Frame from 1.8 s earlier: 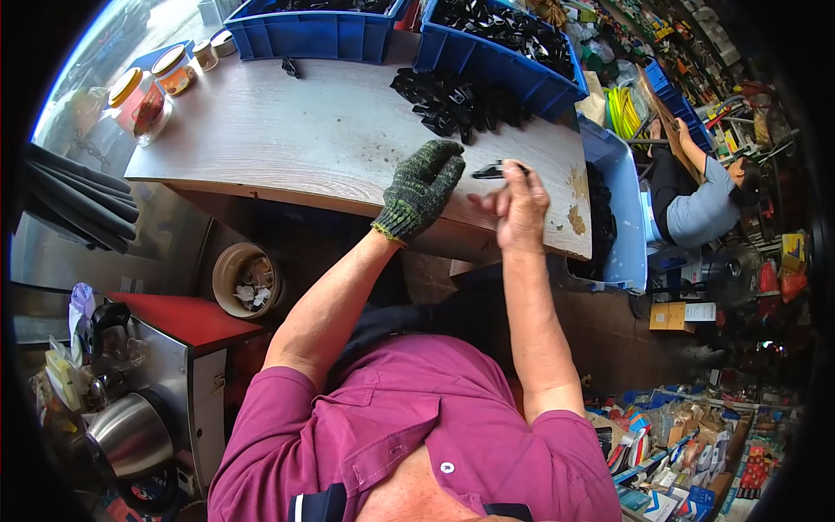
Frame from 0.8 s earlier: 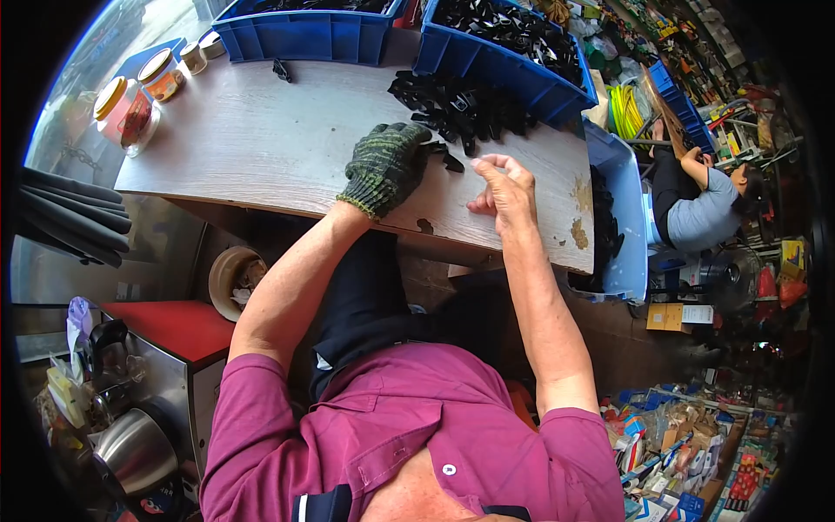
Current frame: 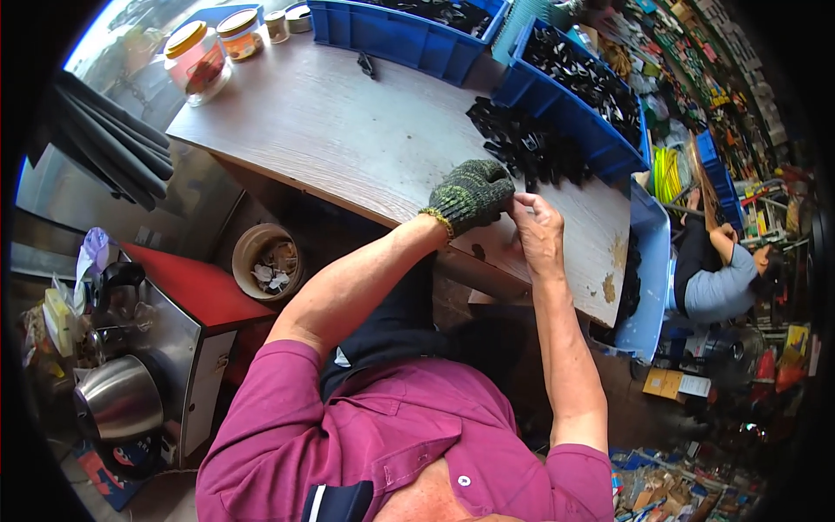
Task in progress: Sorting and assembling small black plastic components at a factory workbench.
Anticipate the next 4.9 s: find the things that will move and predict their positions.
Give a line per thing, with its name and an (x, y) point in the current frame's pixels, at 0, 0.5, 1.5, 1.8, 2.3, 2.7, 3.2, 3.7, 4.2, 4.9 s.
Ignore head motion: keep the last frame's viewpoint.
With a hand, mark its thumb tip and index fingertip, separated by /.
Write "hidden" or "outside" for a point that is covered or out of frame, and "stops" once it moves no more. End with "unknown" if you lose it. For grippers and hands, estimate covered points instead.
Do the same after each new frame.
long black plastic clip body: (367, 64) (399, 91) (478, 169) (518, 213) (525, 218) (524, 216) (523, 215) (627, 256) hidden hidden
small black plastic piece: (511, 198) (525, 204) (531, 205) (529, 208) (532, 214) (529, 214) (526, 213) (633, 259) hidden hidden
left hand: (509, 186)/(505, 191) (403, 83)/(390, 66) (464, 169)/(467, 157) (504, 210)/(506, 198) (514, 210)/(518, 193) (520, 211)/(522, 194) (515, 214)/(521, 195) (511, 230)/(520, 209) (501, 230)/(512, 210) (489, 222)/(495, 200)
right hand: (511, 197)/(508, 203) (536, 198)/(523, 214) (546, 200)/(530, 220) (545, 202)/(530, 219) (544, 210)/(532, 223) (541, 213)/(532, 229) (536, 209)/(525, 219) (645, 261)/(634, 275) (673, 332)/(664, 333) (594, 252)/(588, 256)

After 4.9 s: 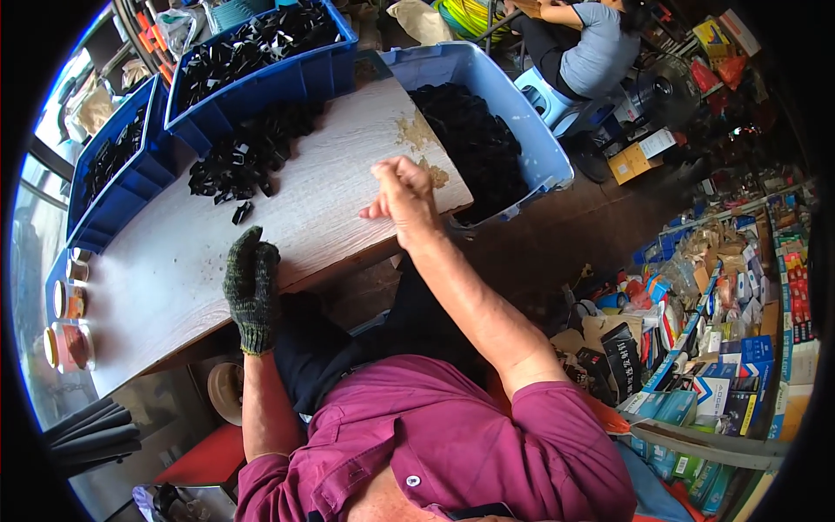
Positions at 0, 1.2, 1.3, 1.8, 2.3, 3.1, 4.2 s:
left hand: (267, 252)/(257, 231) (290, 249)/(278, 226) (262, 256)/(250, 230) (96, 178)/(78, 177) (126, 147)/(110, 140) (121, 152)/(112, 143) (119, 163)/(113, 153)
right hand: (375, 166)/(374, 174) (330, 172)/(329, 179) (281, 186)/(283, 191) (186, 227)/(192, 233) (188, 222)/(190, 232) (192, 209)/(189, 219) (189, 202)/(190, 217)

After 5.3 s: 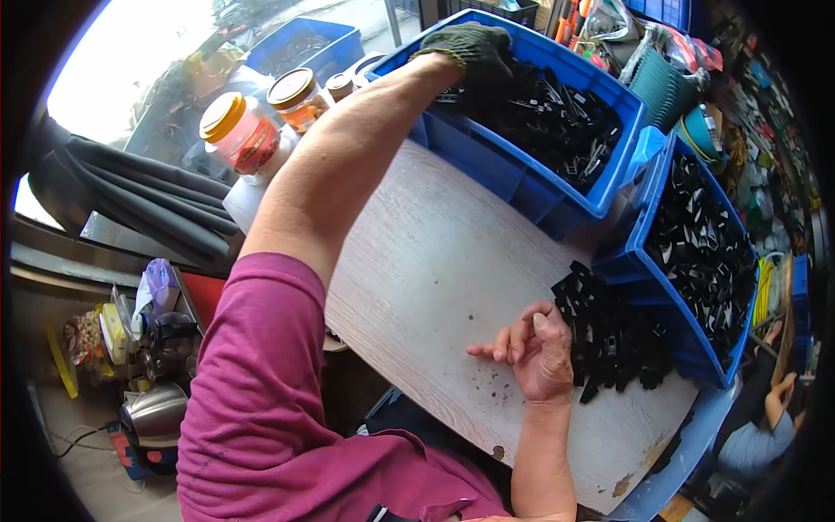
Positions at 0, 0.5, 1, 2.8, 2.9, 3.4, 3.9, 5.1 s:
handful of long black plastic parts: (493, 68) (497, 41) (438, 83) (449, 210) stops
handful of long black plastic parts: hidden hidden hidden hidden hidden hidden (493, 94) (415, 170)
left hand: (508, 79)/(505, 56) (517, 47)/(514, 23) (459, 115)/(442, 51) (450, 102)/(445, 54) (474, 93)/(475, 56) (484, 117)/(487, 91) (496, 109)/(495, 90) (425, 168)/(416, 140)

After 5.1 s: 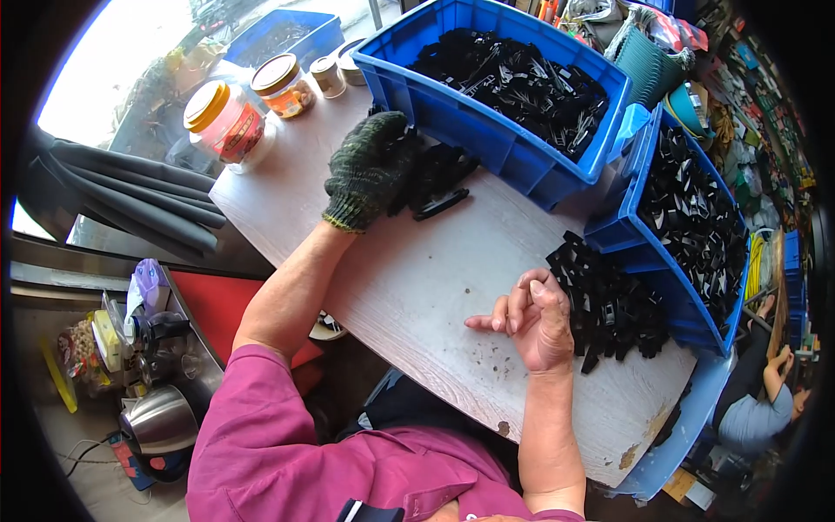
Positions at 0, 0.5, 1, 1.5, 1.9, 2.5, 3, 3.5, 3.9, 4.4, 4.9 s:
handful of long black plastic parts: hidden hidden hidden hidden hidden (502, 75) (518, 53) (497, 13) (428, 6) (395, 107) (436, 160)
left hand: (411, 145)/(400, 118) (379, 134)/(367, 107) (378, 134)/(376, 111) (524, 70)/(501, 17) (510, 81)/(508, 53) (507, 78)/(515, 62) (518, 61)/(514, 45) (504, 11)/(496, 3) (434, 19)/(419, 7) (395, 110)/(380, 91) (434, 142)/(423, 117)

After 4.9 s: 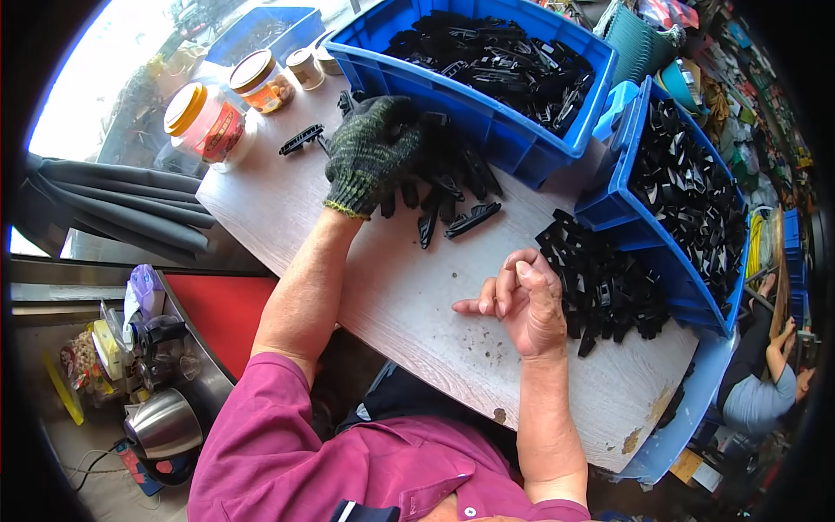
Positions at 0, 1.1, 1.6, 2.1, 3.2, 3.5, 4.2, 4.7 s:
handful of long black plastic parts: hidden hidden hidden (517, 73) outside outside (407, 123) (431, 140)
left hand: (412, 126)/(401, 101) (498, 90)/(525, 58) (498, 69)/(514, 52) (513, 70)/(534, 55) (502, 34)/(516, 14) outside (412, 126)/(391, 81) (452, 110)/(436, 66)

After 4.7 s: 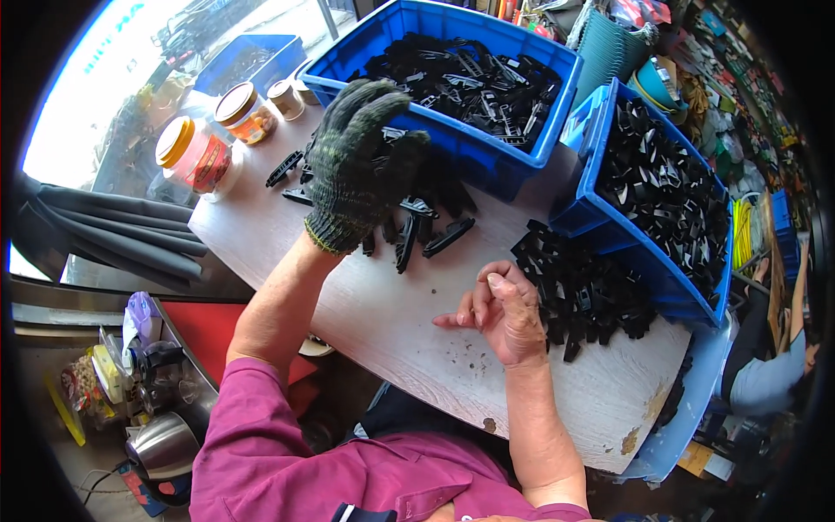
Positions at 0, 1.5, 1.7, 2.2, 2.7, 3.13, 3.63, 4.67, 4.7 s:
handful of long black plastic parts: hidden hidden hidden hidden hidden hidden (525, 100) (436, 16) (431, 26)
left hand: (420, 133)/(402, 93) (518, 118)/(525, 73) (523, 114)/(523, 74) (514, 96)/(516, 81) (489, 98)/(496, 89) (503, 108)/(498, 89) (508, 100)/(506, 83) (447, 30)/(448, 17) (439, 44)/(439, 24)

